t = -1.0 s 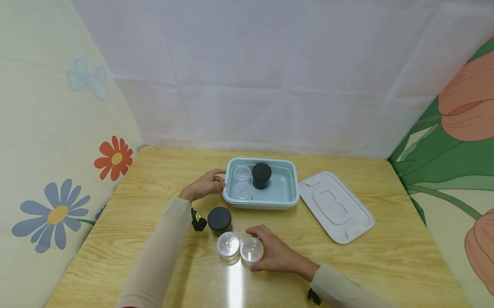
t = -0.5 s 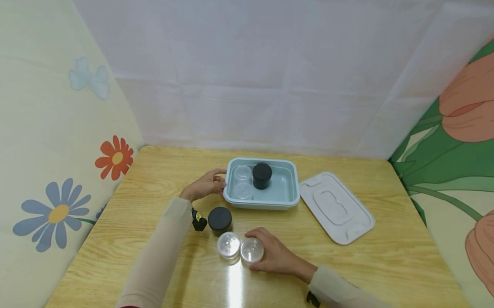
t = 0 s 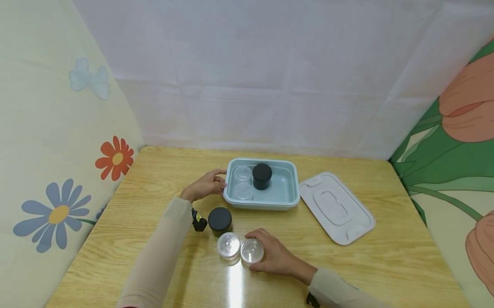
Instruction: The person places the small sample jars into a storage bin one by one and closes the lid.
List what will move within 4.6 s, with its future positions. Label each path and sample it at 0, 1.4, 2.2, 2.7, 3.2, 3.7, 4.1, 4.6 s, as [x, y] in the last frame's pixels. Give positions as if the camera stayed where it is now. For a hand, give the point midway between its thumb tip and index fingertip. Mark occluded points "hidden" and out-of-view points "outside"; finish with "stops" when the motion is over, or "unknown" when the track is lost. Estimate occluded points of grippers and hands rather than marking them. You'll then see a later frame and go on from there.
clear plastic sample jar: [252, 252] [257, 237] [265, 206] [271, 188] [270, 185] [268, 187] [264, 189] [262, 190]
right hand: [239, 253] [244, 238] [252, 205] [258, 187] [258, 183] [255, 186] [252, 188] [249, 189]

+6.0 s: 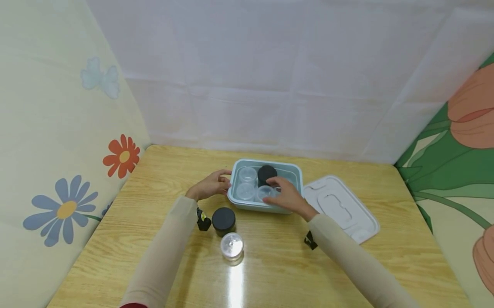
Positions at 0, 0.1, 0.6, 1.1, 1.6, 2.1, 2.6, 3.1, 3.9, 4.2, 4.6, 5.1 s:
right hand: [256, 190] [257, 190] [258, 189] [253, 198] [247, 211] [237, 226] [229, 237] [225, 243] [221, 247] [221, 247] [222, 246] [230, 242]

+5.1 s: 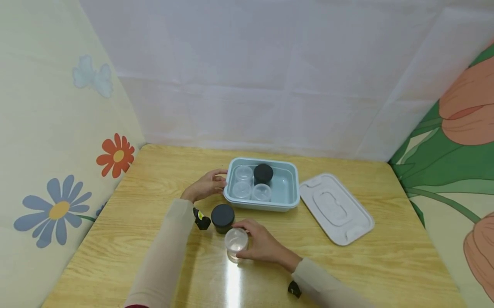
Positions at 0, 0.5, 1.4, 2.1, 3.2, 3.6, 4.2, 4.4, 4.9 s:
clear plastic sample jar: [236, 241] [248, 229] [267, 205] [279, 189] [284, 174] [284, 175] [283, 178] stops
right hand: [226, 241] [238, 229] [257, 204] [269, 188] [275, 172] stops

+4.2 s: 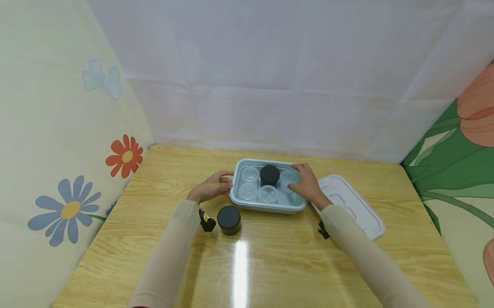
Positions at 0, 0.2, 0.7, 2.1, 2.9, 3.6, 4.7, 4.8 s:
right hand: [282, 175] [281, 175] [282, 175] [253, 203] [235, 217] [227, 219] [220, 226] [221, 226]

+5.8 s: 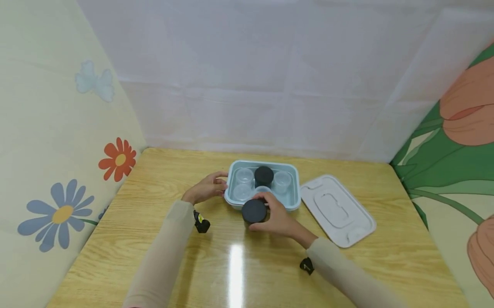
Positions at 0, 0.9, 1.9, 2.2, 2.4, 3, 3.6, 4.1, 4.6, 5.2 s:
black sample jar: [254, 212] [278, 190] [287, 188] [287, 190] [287, 190] [283, 195] stops
left hand: [221, 181] [221, 181] [221, 182] [222, 182] [221, 182] [221, 182] [220, 184] [212, 191] [214, 206] [248, 223]
right hand: [243, 212] [268, 187] [277, 186] [276, 187] [276, 188] [277, 188] [281, 186] [297, 187] [316, 193] [338, 199]

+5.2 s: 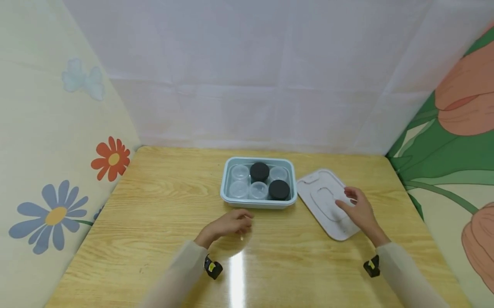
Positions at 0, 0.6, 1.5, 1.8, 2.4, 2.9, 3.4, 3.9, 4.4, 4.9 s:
white storage bin lid: [332, 204] [332, 204] [332, 204] [332, 204] [332, 203] [337, 206] [343, 204] [347, 194] [331, 188] [308, 182]
left hand: [244, 220] [284, 212] [295, 195] [294, 189] [293, 188] [297, 191] [304, 188] [304, 179] [285, 171] [258, 167]
right hand: [333, 194] [348, 201] [354, 205] [357, 207] [358, 210] [365, 212] [373, 208] [376, 196] [361, 188] [338, 182]

